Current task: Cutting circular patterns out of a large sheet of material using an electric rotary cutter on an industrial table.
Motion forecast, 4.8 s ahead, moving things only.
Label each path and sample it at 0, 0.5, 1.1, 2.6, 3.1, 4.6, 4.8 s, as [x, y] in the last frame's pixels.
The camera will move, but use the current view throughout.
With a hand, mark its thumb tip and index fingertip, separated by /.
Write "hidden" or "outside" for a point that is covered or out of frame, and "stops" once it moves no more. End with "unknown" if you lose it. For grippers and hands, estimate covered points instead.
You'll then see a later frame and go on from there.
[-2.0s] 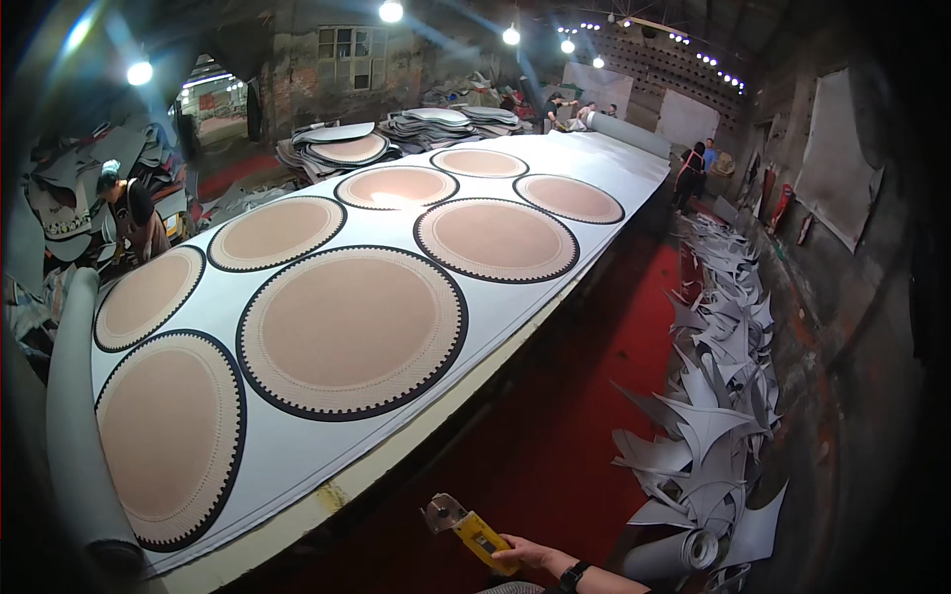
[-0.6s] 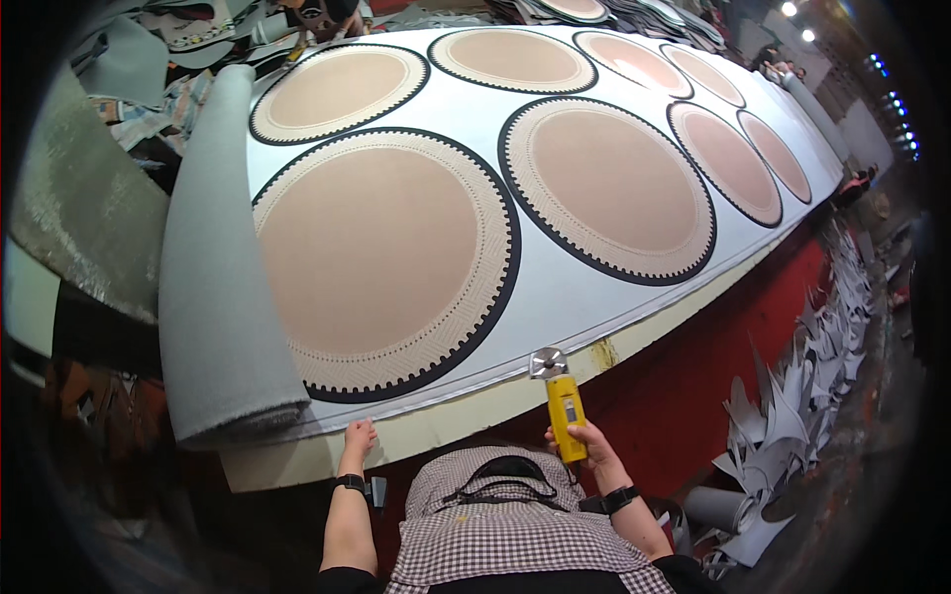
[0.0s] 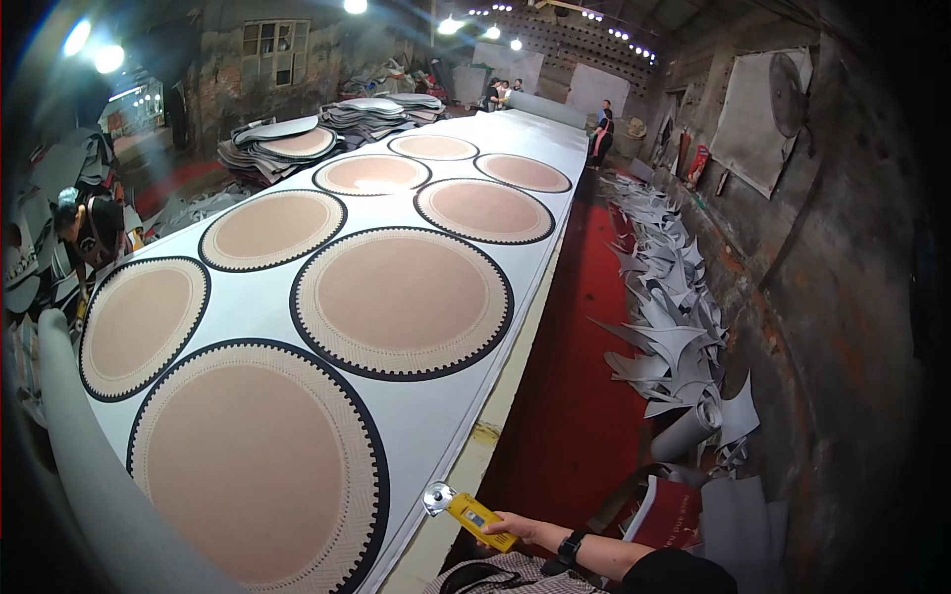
yellow electric rotary cutter: [473, 515] [458, 520] [465, 545] [423, 550] [422, 500] [374, 379] [366, 375]
gray-backed roll of printed carpet: [92, 490] [108, 546] [116, 561] [129, 573] [124, 561] [121, 563] [120, 569]
left hand: [248, 585]/[259, 588] outside unknown
right hand: [484, 529]/[477, 526] [470, 533]/[464, 528] [481, 560]/[478, 548] [420, 562]/[428, 558] [416, 514]/[427, 506] [383, 393]/[388, 375] [374, 389]/[378, 372]

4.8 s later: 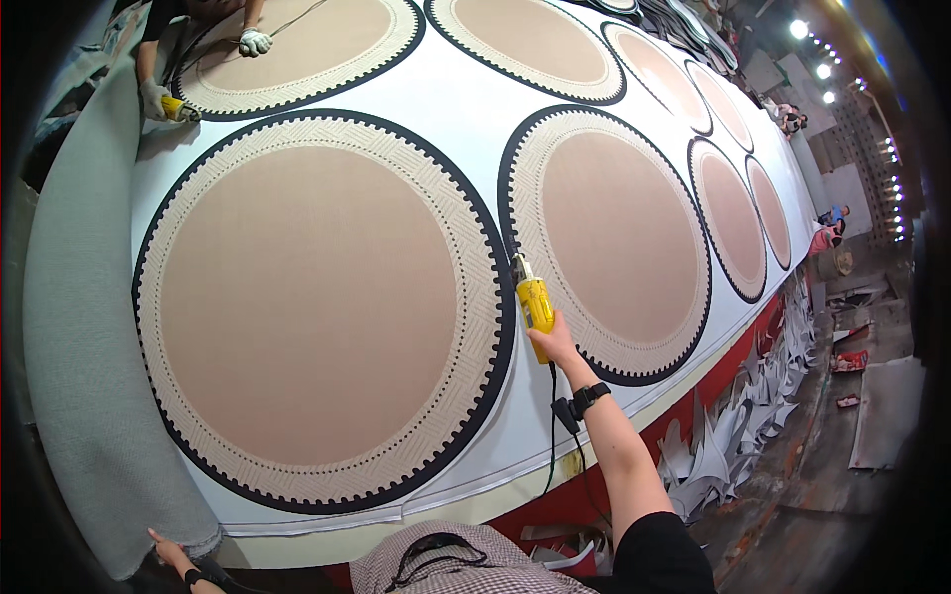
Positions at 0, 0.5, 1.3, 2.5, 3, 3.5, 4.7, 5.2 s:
yellow electric rotary cutter: [533, 306] [528, 270] [510, 204] [440, 130] [401, 111] [388, 106] [420, 244] [471, 465]
gray-backed roll of printed carpet: [83, 334] [82, 330] [76, 313] [76, 313] [74, 307] [72, 301] [86, 320] [114, 438]
left hand: [144, 523]/[170, 542] [148, 532]/[172, 552] [153, 540]/[159, 557] [165, 552]/[163, 561] unknown
right hand: [529, 332]/[547, 312] [526, 293]/[544, 274] [517, 229]/[530, 205] [458, 149]/[459, 126] [425, 128]/[422, 107] [414, 119]/[404, 100] [441, 283]/[429, 254] [504, 496]/[490, 454]

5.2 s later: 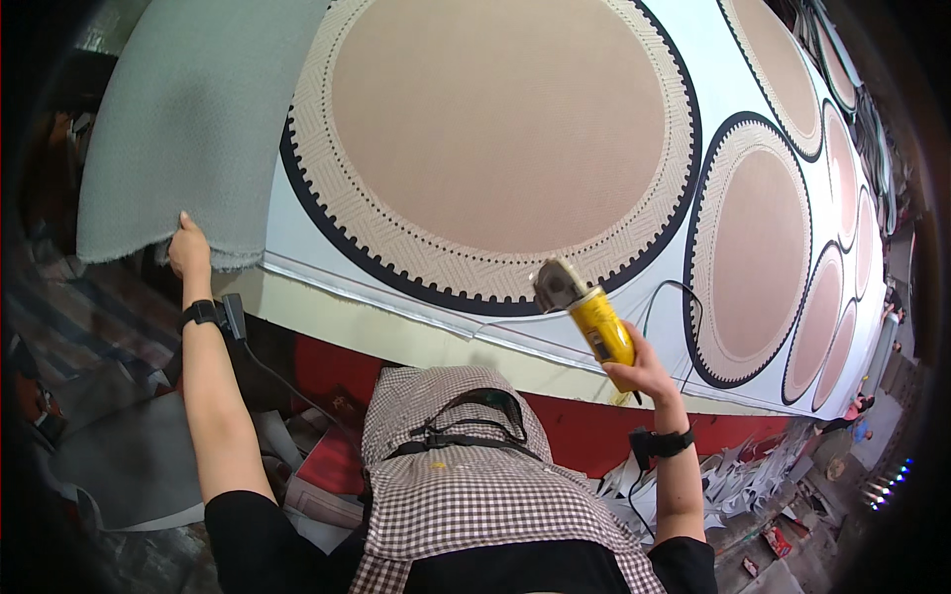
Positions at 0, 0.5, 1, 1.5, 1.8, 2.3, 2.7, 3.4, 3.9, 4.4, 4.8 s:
yellow electric rotary cutter: [593, 321] [542, 346] [524, 335] [468, 317] [422, 305] [367, 257] [341, 241] [315, 208] [304, 174] [367, 286] [499, 395]
gray-backed roll of printed carpet: [201, 111] [191, 136] [188, 156] [185, 129] [183, 98] [199, 60] [198, 59] [197, 74] [209, 66] [247, 14] outside
left hand: [185, 211]/[189, 236] [186, 208]/[193, 236] [190, 209]/[192, 231] [181, 219]/[185, 241] [166, 223]/[175, 241] [168, 219]/[173, 216] [170, 223]/[179, 224] [168, 223]/[179, 224] [168, 220]/[179, 218] [169, 202]/[181, 214] [344, 116]/[345, 127]
right hand: [606, 366]/[611, 323] [565, 382]/[568, 344] [550, 366]/[546, 329] [489, 351]/[486, 311] [446, 342]/[450, 300] [384, 298]/[392, 260] [352, 282]/[367, 247] [312, 248]/[337, 224] [300, 213]/[325, 195] [365, 330]/[389, 300] [476, 427]/[502, 402]

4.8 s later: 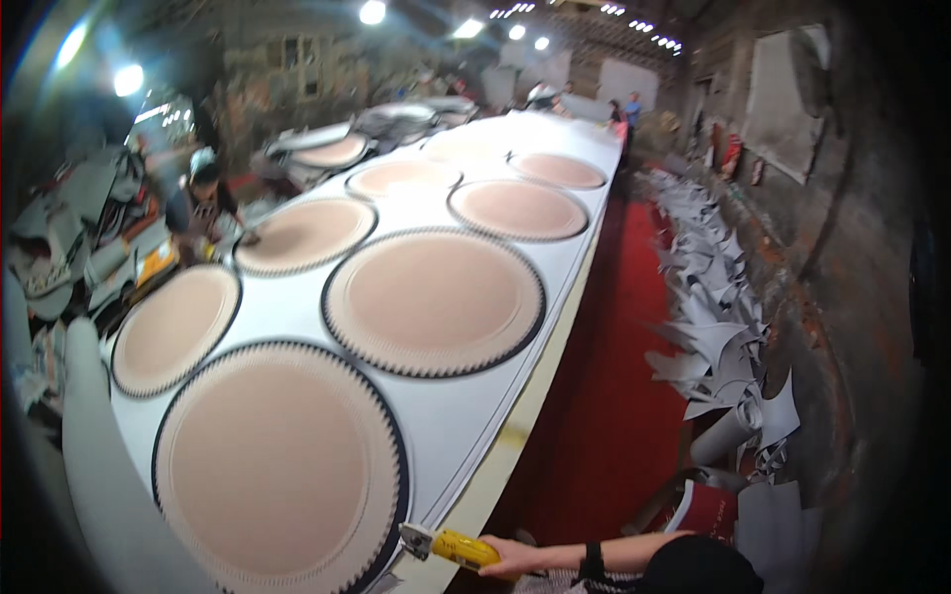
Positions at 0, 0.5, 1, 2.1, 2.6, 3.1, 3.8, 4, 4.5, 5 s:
yellow electric rotary cutter: [456, 548] [587, 442] [638, 375] [570, 356] [564, 338] [562, 326] [557, 292] [552, 282] [533, 258] [512, 244]
left hand: [233, 558]/[244, 564] [343, 472]/[343, 480] [427, 445]/[420, 439] [511, 390]/[505, 380] [511, 390]/[506, 381] [514, 391]/[508, 383] [518, 382]/[507, 380] [505, 344]/[497, 342] [493, 298]/[472, 306] [496, 298]/[475, 307]
right hand: [479, 572]/[474, 546] [600, 460]/[593, 448] [643, 392]/[643, 382] [576, 366]/[579, 359] [563, 342]/[567, 345] [559, 330]/[566, 334] [556, 297]/[562, 298] [554, 288]/[559, 286] [538, 264]/[540, 259] [520, 250]/[519, 245]

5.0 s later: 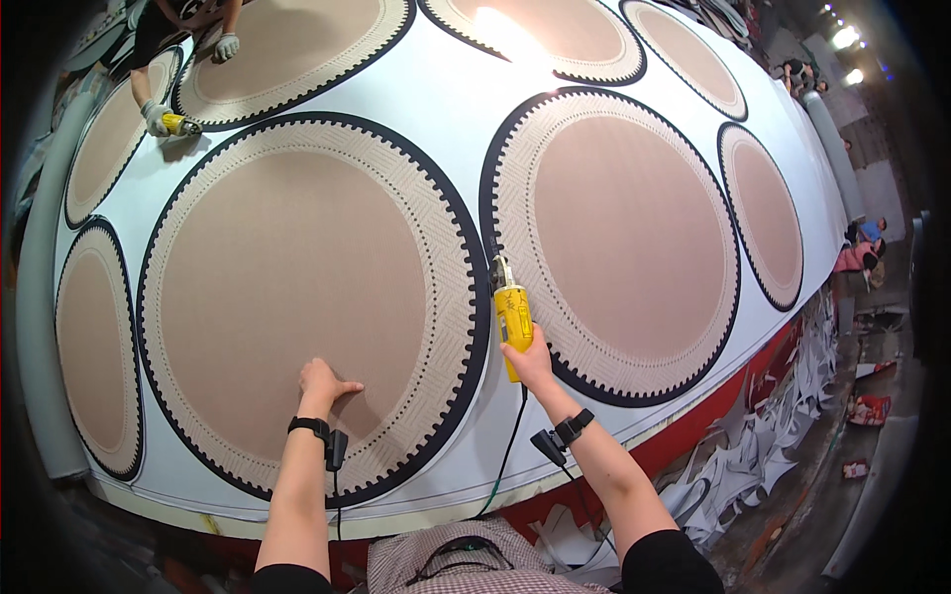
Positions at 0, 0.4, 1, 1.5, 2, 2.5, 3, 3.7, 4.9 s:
yellow electric rotary cutter: [513, 315] [509, 277] [498, 218] [473, 169] [439, 143] [405, 120] [385, 114] [367, 109] [354, 106]
left hand: [358, 390]/[322, 370] [360, 392]/[321, 374] [362, 390]/[323, 374] [365, 392]/[325, 375] [368, 396]/[326, 382] [369, 398]/[326, 386] [373, 402]/[333, 392] [376, 405]/[338, 396] [376, 401]/[341, 393]
right hand: [503, 346]/[525, 325] [503, 305]/[519, 286] [497, 245]/[512, 222] [483, 195]/[494, 168] [452, 164]/[461, 140] [421, 138]/[425, 114] [399, 136]/[404, 112] [386, 127]/[387, 101] [382, 119]/[368, 92]

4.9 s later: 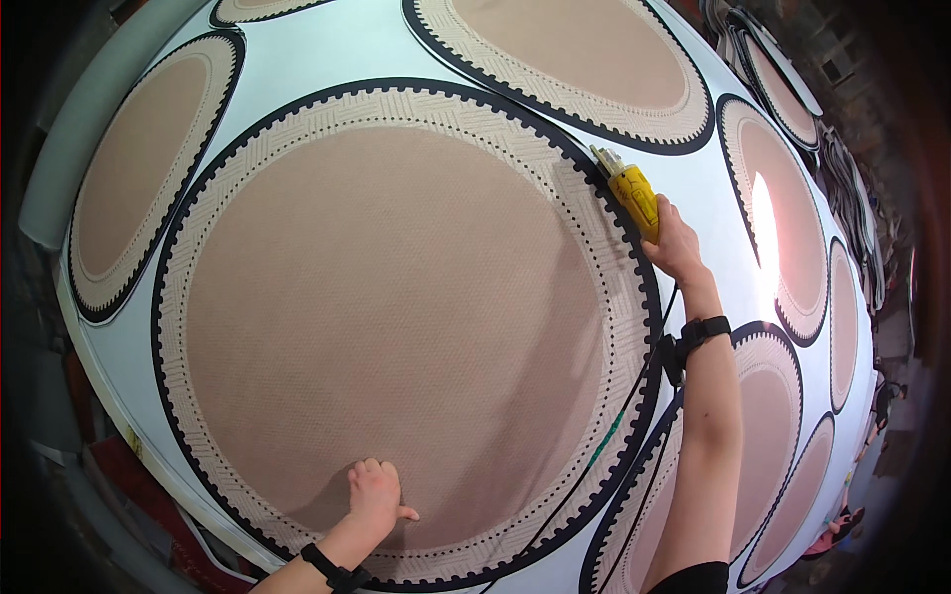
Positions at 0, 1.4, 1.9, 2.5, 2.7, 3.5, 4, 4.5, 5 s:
yellow electric rotary cutter: [633, 196] [686, 216] outside outside [360, 588] [262, 528] [203, 442] [177, 389] [169, 314]
left hand: [416, 516]/[383, 483] [417, 509]/[404, 474] [337, 563]/[333, 559] [261, 514]/[267, 521] [265, 514]/[271, 520] [220, 535]/[225, 540] [159, 483]/[165, 486] [122, 320]/[115, 293] [145, 255]/[139, 231]
right hand: [650, 241]/[659, 196] [669, 291]/[700, 232] outside outside outside/[380, 588] [278, 564]/[282, 533] [205, 476]/[226, 452] [165, 417]/[192, 403] [151, 336]/[180, 331]

